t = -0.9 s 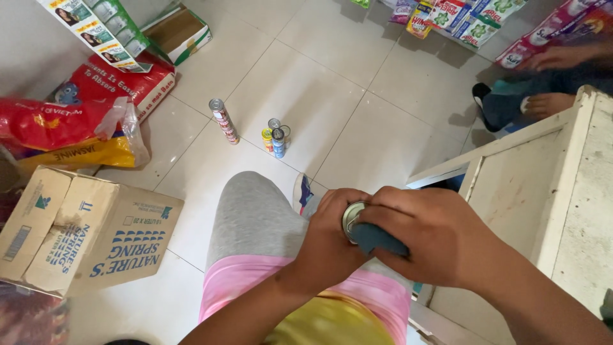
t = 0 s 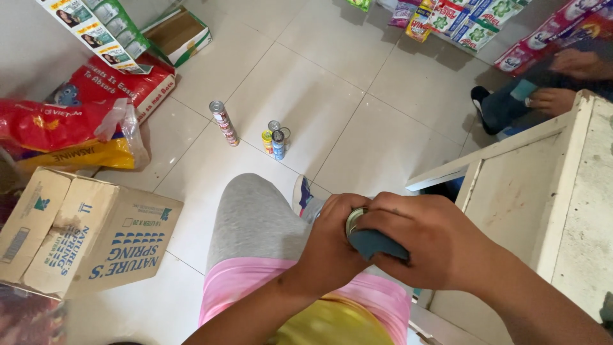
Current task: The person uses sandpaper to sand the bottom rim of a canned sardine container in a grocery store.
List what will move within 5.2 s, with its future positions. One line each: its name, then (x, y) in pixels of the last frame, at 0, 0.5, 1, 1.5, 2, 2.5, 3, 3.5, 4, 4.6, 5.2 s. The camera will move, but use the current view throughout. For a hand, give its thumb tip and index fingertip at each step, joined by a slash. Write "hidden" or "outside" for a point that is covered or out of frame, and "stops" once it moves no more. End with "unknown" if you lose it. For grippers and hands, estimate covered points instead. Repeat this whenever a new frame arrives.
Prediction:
Young's Town sardine can: (356, 224) (356, 222) (359, 221) (361, 219) (358, 147) outside outside outside outside outside hidden
dark blue sandpaper piece: (377, 244) (374, 245) (376, 234) (389, 236) (427, 162) (458, 157) outside outside outside outside hidden
left hand: (383, 244)/(370, 205) (387, 246)/(372, 204) (394, 249)/(379, 209) (386, 235)/(372, 196) (379, 163)/(361, 129) outside outside outside outside unknown
right hand: (374, 260)/(365, 229) (374, 261)/(364, 224) (380, 243)/(368, 209) (385, 245)/(385, 221) (406, 162)/(405, 154) (446, 148)/(440, 146) outside outside outside outside unknown

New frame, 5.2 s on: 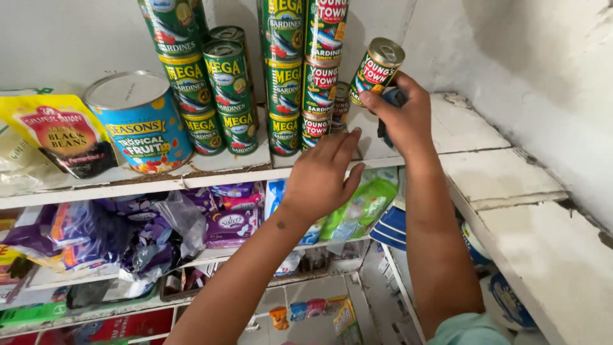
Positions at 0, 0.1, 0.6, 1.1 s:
Young's Town sardine can: (375, 73) (366, 64) (353, 38) (347, 37)
dark blue sandpaper piece: (391, 110) (385, 98) (372, 74) (368, 74)
left hand: (360, 166)/(355, 129) (362, 160)/(357, 122) (354, 152)/(350, 130) (353, 149)/(346, 125)
right hand: (364, 95)/(373, 78) (357, 86)/(365, 70) (344, 68)/(353, 40) (345, 59)/(349, 34)

